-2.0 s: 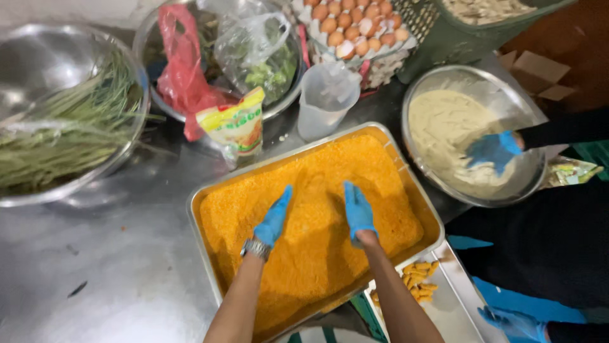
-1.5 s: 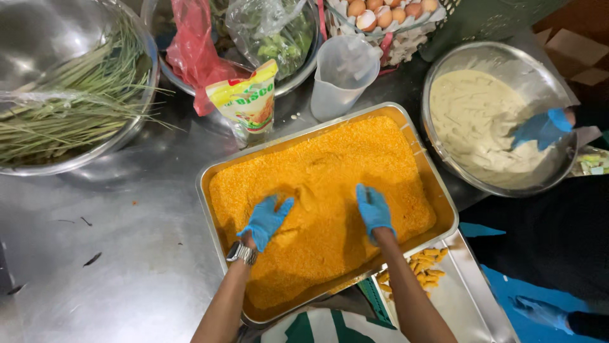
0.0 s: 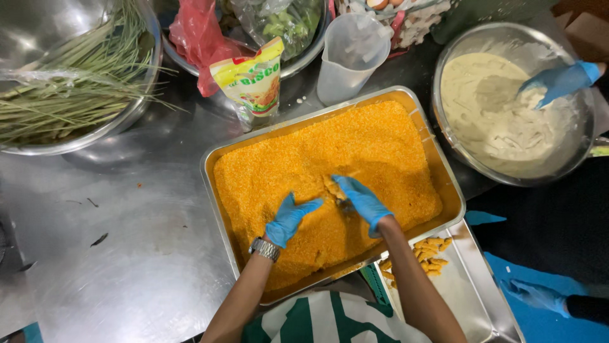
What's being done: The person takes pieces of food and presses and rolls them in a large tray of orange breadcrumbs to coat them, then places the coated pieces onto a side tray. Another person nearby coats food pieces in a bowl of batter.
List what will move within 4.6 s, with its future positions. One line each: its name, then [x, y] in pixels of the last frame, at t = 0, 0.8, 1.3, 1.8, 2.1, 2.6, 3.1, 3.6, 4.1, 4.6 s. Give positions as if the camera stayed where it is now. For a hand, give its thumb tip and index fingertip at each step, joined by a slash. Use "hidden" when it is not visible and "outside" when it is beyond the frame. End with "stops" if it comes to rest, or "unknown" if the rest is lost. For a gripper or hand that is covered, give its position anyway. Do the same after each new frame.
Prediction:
breaded food sticks: [334, 188] [333, 199] hidden hidden hidden hidden [330, 201] [337, 206] [328, 213] [421, 271]
left hand: [314, 201]/[305, 190] [281, 216]/[271, 204] [293, 208]/[296, 197] [289, 202]/[289, 191] [287, 193]/[279, 186] [298, 202]/[294, 186] [295, 221]/[284, 196] [295, 222]/[281, 205] [294, 247]/[288, 235] [300, 270]/[290, 260]
right hand: [341, 179]/[335, 176] [345, 212]/[343, 195] [337, 214]/[336, 207] [341, 201]/[349, 199] [340, 193]/[345, 190] [331, 192]/[328, 191] [331, 205]/[337, 176] [332, 211]/[339, 198] [328, 197]/[320, 200] [438, 259]/[427, 255]

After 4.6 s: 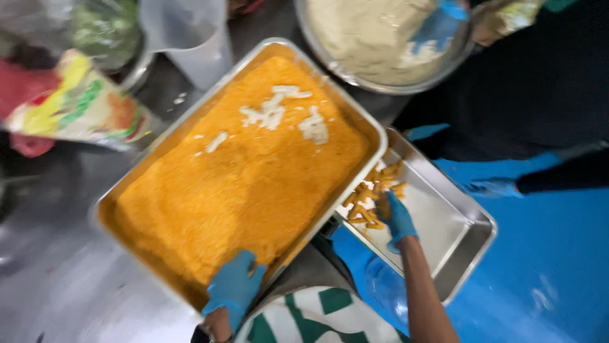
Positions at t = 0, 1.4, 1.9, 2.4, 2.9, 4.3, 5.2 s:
breaded food stick: hidden hidden [271, 197] [388, 195] hidden hidden hidden
left hand: [262, 267]/[250, 262] [242, 222]/[232, 206] [253, 170]/[236, 158] [231, 180]/[231, 177] [237, 226]/[228, 211] [244, 194]/[216, 167] [239, 198]/[224, 181]
right hand: [389, 190]/[381, 190] [263, 192]/[259, 189] [266, 209]/[272, 196] [391, 177]/[385, 177] [281, 192]/[292, 191] [404, 167]/[423, 158] [286, 173]/[289, 169]

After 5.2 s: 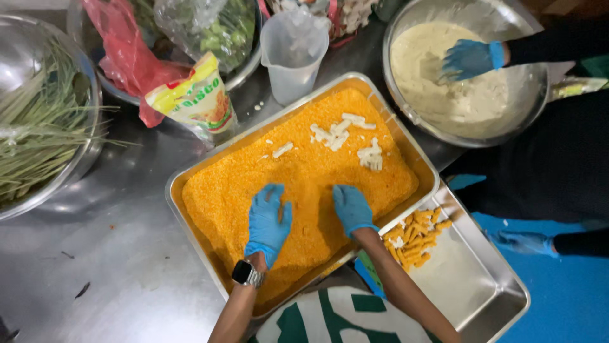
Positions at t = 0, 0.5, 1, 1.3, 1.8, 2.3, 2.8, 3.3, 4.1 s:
breaded food sticks: hidden [326, 202] [337, 202] [331, 198] [329, 198] [394, 220] hidden hidden hidden
left hand: [290, 204]/[281, 185] [257, 209]/[245, 194] [261, 210]/[252, 196] [259, 210]/[250, 195] [257, 211]/[250, 195] [252, 203]/[244, 187] [271, 189]/[258, 180] [266, 198]/[262, 193] [240, 194]/[249, 187]
right hand: [331, 192]/[334, 189] [340, 180]/[320, 180] [339, 181]/[324, 192] [342, 177]/[322, 189] [344, 177]/[325, 191] [409, 208]/[393, 204] [363, 192]/[363, 188] [300, 190]/[306, 185] [261, 179]/[269, 164]

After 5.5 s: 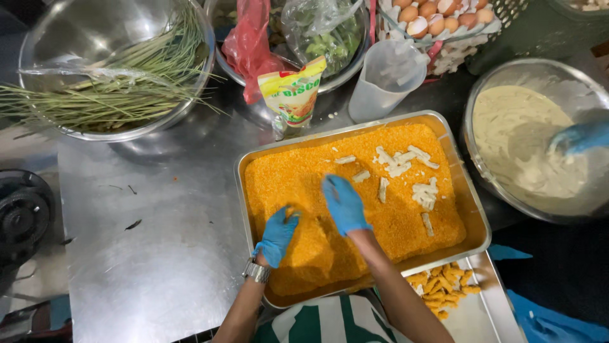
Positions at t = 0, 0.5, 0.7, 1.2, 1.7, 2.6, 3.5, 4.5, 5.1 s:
breaded food sticks: hidden hidden hidden [303, 200] [335, 203] hidden hidden hidden hidden
left hand: [298, 213]/[294, 203] [293, 211]/[291, 202] [296, 213]/[290, 201] [304, 206]/[297, 198] [331, 221]/[319, 189] [310, 228]/[298, 198] [307, 250]/[284, 213] [333, 200]/[314, 181] [403, 195]/[402, 183]
right hand: [324, 190]/[327, 182] [333, 217]/[334, 204] [347, 207]/[345, 205] [320, 198]/[323, 196] [351, 188]/[335, 187] [425, 266]/[426, 258] [349, 235]/[370, 232] [360, 217]/[370, 219] [417, 221]/[409, 208]

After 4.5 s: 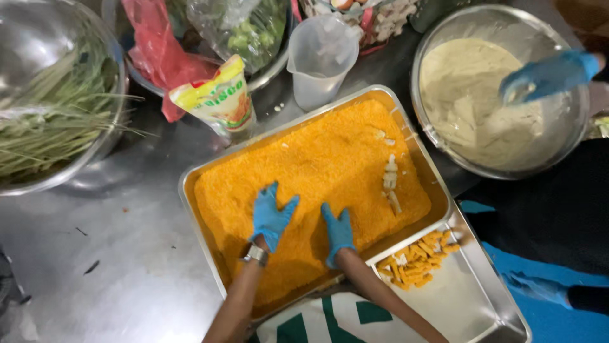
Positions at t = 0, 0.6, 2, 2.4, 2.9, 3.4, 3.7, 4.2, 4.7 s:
left hand: [296, 197]/[274, 180] [361, 182]/[359, 169] [288, 197]/[266, 177] [329, 206]/[312, 200] [279, 158]/[260, 150] [274, 167]/[279, 163] [259, 201]/[261, 193] [257, 198]/[264, 194] [250, 193]/[267, 192]
right hand: [328, 207]/[340, 205] [384, 199]/[375, 188] [328, 199]/[334, 181] [331, 215]/[341, 205] [420, 166]/[417, 169] [368, 162]/[358, 166] [393, 172]/[395, 177] [358, 148]/[363, 145] [346, 127]/[348, 138]

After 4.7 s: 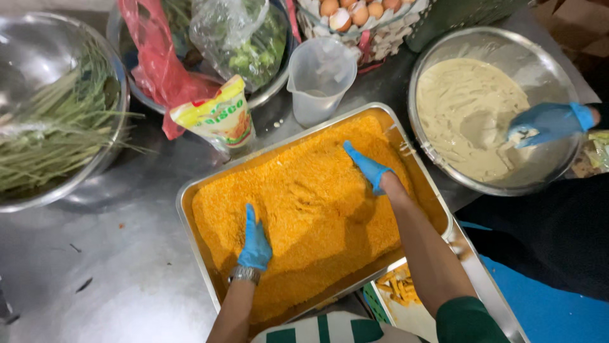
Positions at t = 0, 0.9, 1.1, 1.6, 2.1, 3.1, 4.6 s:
breaded food sticks: hidden hidden hidden hidden hidden [311, 219] [335, 231]
left hand: [249, 208]/[265, 206] [267, 207]/[272, 201] [266, 210]/[271, 210] [274, 247]/[272, 227] [274, 240]/[264, 231] [301, 219]/[305, 213] [333, 241]/[320, 218]
right hand: [344, 143]/[346, 153] [349, 175]/[331, 181] [350, 173]/[335, 182] [360, 199]/[344, 210] [342, 205]/[347, 200] [333, 194]/[336, 186] [358, 221]/[346, 217]

